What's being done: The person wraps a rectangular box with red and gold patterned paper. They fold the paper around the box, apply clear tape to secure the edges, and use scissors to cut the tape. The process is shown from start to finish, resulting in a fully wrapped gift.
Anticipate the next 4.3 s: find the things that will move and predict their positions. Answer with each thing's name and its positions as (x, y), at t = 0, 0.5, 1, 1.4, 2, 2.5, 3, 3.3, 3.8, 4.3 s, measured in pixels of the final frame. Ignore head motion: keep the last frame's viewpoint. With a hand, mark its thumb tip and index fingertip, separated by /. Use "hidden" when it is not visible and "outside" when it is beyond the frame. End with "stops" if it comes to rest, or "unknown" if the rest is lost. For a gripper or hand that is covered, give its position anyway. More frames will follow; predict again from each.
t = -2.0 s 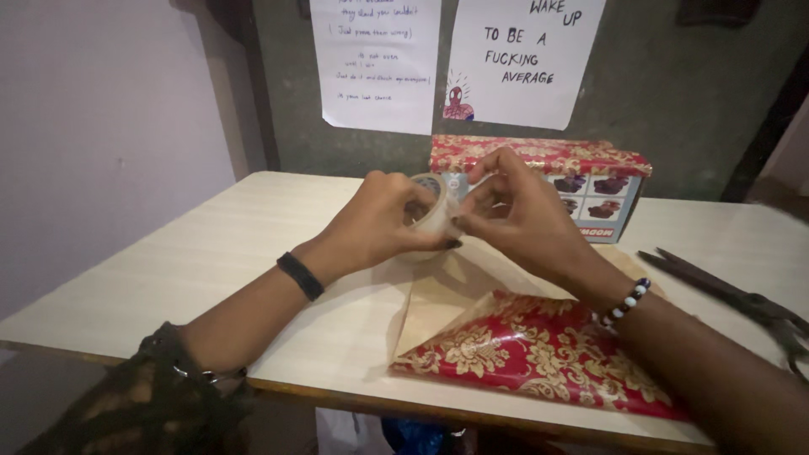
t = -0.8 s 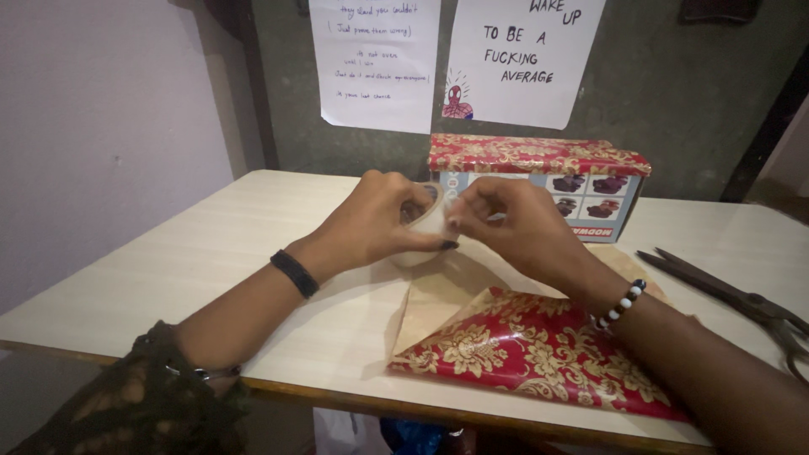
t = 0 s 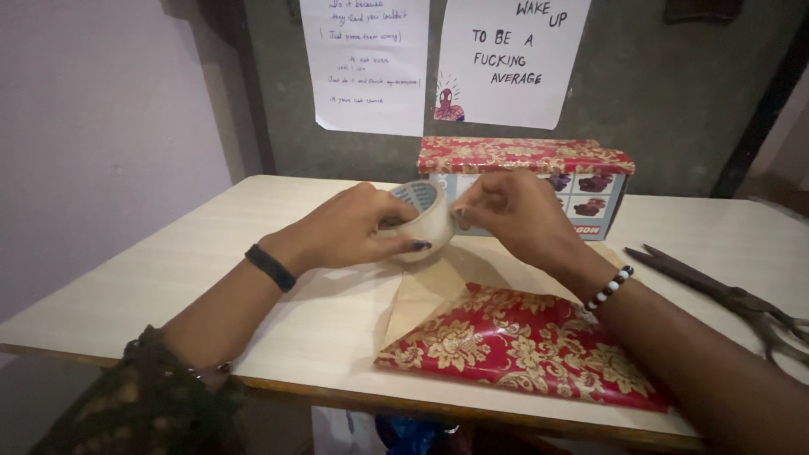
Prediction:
roll of clear tape: (416, 221) (403, 209) (383, 216) (392, 221) (378, 216) (383, 225) (396, 233) (400, 230) (404, 237) (416, 238)
left hand: (414, 248)/(414, 230) (415, 232)/(403, 224) (408, 221)/(382, 217) (412, 231)/(389, 226) (391, 232)/(380, 219) (401, 233)/(377, 222) (423, 235)/(405, 219) (428, 225)/(373, 224) (496, 204)/(486, 135) (490, 185)/(488, 151)
right hand: (461, 213)/(463, 214) (457, 207)/(454, 203) (453, 219)/(451, 209) (473, 209)/(469, 204) (468, 214)/(464, 208) (480, 210)/(472, 199) (482, 186)/(480, 178) (475, 166)/(472, 158) (477, 170)/(473, 143) (495, 165)/(489, 148)

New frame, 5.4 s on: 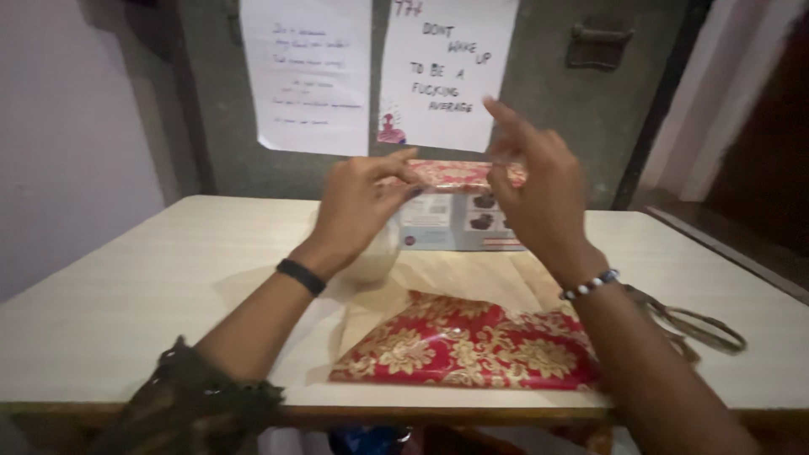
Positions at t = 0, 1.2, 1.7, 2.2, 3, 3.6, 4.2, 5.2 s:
roll of clear tape: (370, 253) (352, 253) (340, 246) (336, 243) (344, 241) stops
large metal scissors: (650, 307) (630, 301) (628, 275) (498, 197) (464, 207) (465, 213) (466, 213) (460, 214)
left hand: (418, 188)/(420, 180) (393, 177)/(402, 167) (386, 172)/(389, 164) (370, 161)/(376, 159) (372, 160)/(383, 161) (375, 162)/(389, 166) (376, 161)/(392, 162) (374, 166)/(390, 169)
right hand: (498, 163)/(489, 105) (667, 338)/(671, 329) (666, 310)/(687, 313) (504, 245)/(540, 233) (465, 258)/(518, 241) (464, 259)/(518, 247) (467, 259)/(516, 251) (455, 269)/(511, 254)

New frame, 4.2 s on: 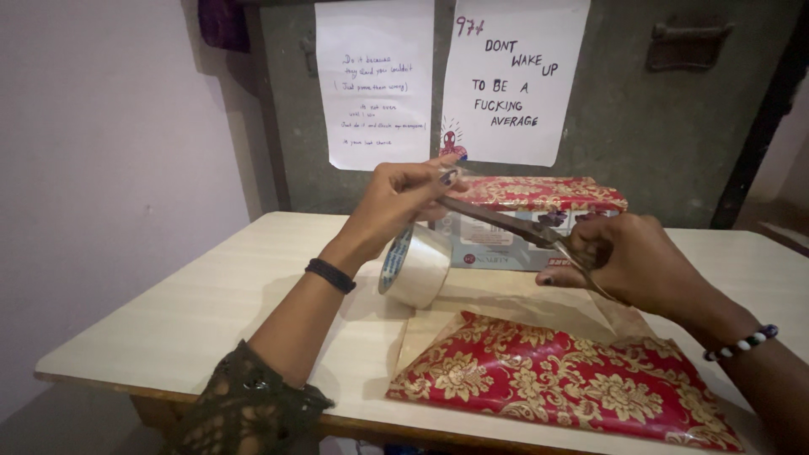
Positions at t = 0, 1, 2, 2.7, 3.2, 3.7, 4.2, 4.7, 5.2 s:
roll of clear tape: (415, 265) (414, 266) (417, 269) (387, 257) stops
large metal scissors: (544, 235) (536, 237) (541, 242) (620, 182) (686, 245) (678, 275) (664, 284) (691, 299) (691, 299)
cut piece of clear tape: hidden hidden hidden (429, 150) (441, 148) (476, 172) (511, 205) (520, 228) (521, 235)
left hand: (447, 180)/(463, 181) (446, 185)/(462, 188) (447, 173)/(464, 161) (440, 190)/(420, 137) (441, 201)/(430, 150) (472, 207)/(480, 168) (503, 220)/(509, 218) (502, 245)/(518, 227) (511, 255)/(524, 239)
right hand: (542, 284)/(600, 278) (529, 293)/(594, 281) (531, 282)/(592, 278) (604, 227)/(648, 244) (671, 271)/(711, 272) (675, 295)/(709, 299) (654, 306)/(695, 291) (592, 223)/(600, 209) (538, 253)/(536, 231)

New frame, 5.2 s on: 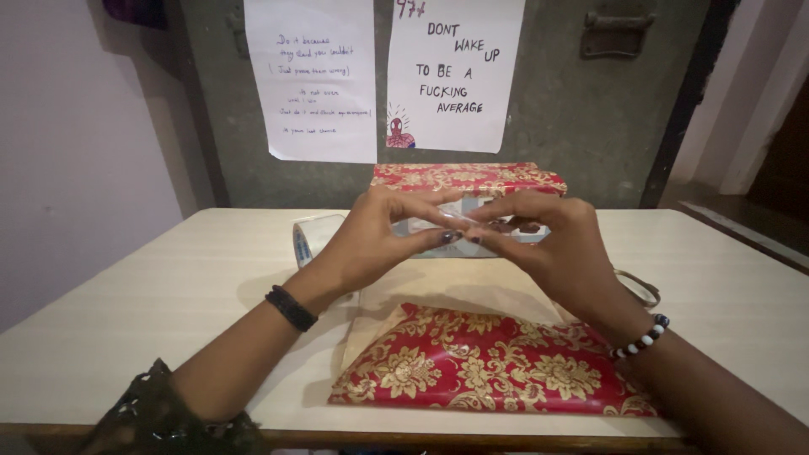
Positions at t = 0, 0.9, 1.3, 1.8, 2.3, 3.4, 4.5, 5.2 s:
cut piece of clear tape: (460, 221) (473, 222) (535, 171) (532, 195) (528, 196) (526, 192) (562, 170) (563, 175)
left hand: (451, 242)/(464, 225) (455, 240)/(459, 214) (450, 223)/(450, 204) (538, 197)/(535, 160) (520, 200)/(531, 167) (511, 195)/(511, 191) (485, 213)/(489, 181) (481, 219)/(487, 181)
right hand: (477, 238)/(475, 216) (494, 220)/(497, 213) (544, 183)/(554, 168) (531, 205)/(539, 182) (535, 209)/(535, 181) (541, 202)/(535, 199) (575, 181)/(575, 173) (574, 185)/(574, 179)

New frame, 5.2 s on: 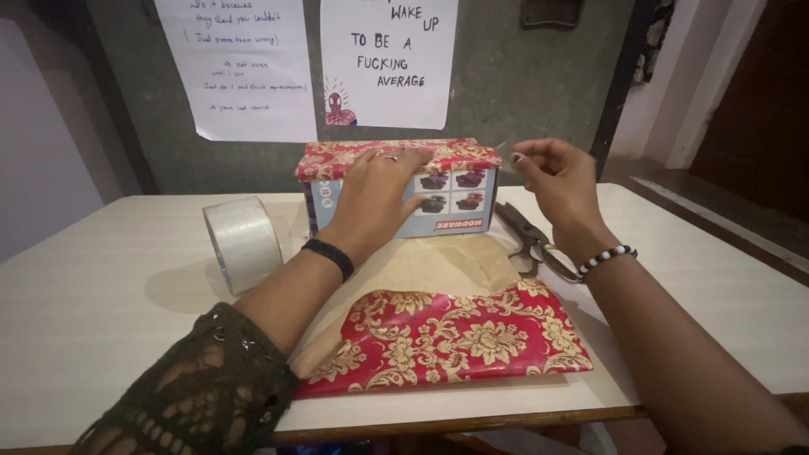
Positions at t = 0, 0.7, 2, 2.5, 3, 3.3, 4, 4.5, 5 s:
cut piece of clear tape: (504, 150) (493, 156) (332, 169) (323, 178) (319, 184) (319, 186) (382, 137) (355, 178) (345, 179)
left hand: (423, 198)/(426, 157) (426, 196)/(432, 141) (309, 182)/(305, 169) (305, 185)/(306, 171) (303, 199)/(304, 171) (302, 196)/(303, 169) (309, 190)/(298, 165) (338, 189)/(326, 146) (333, 179)/(335, 147)
right hand: (514, 160)/(515, 154) (506, 161)/(502, 156) (347, 169)/(348, 155) (335, 181)/(340, 175) (332, 187)/(334, 177) (329, 188)/(331, 178) (391, 140)/(393, 137) (371, 170)/(380, 166) (360, 187)/(366, 174)

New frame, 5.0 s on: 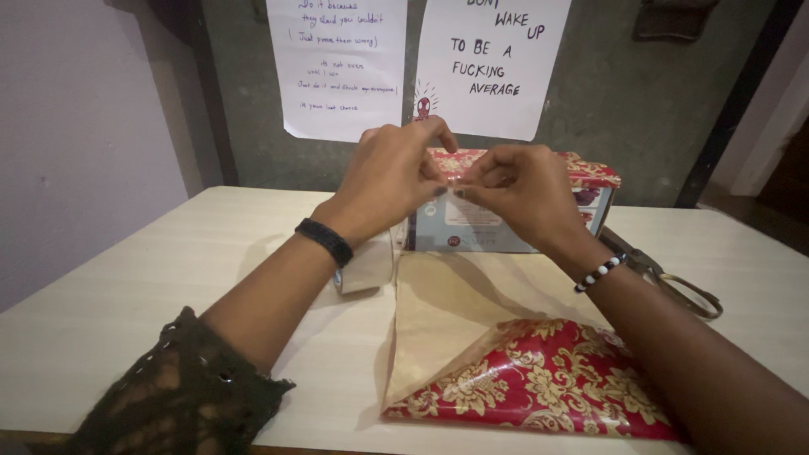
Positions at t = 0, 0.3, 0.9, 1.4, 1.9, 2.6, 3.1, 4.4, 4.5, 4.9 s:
cut piece of clear tape: (451, 185) (448, 184) (459, 163) (512, 137) (460, 177) (447, 190) stops
left hand: (442, 184)/(450, 150) (435, 179)/(442, 150) (449, 159)/(452, 133) (494, 140)/(495, 129) (445, 171)/(444, 165) (434, 181)/(432, 177) (434, 181)/(432, 168) (428, 188)/(426, 176) (427, 178)/(427, 172) (427, 190)/(433, 127)
right hand: (464, 194)/(471, 181) (461, 190)/(465, 180) (475, 168)/(474, 155) (528, 154)/(526, 129) (472, 195)/(473, 171) (455, 196)/(455, 178) (452, 189)/(456, 173) (455, 194)/(457, 174) stops

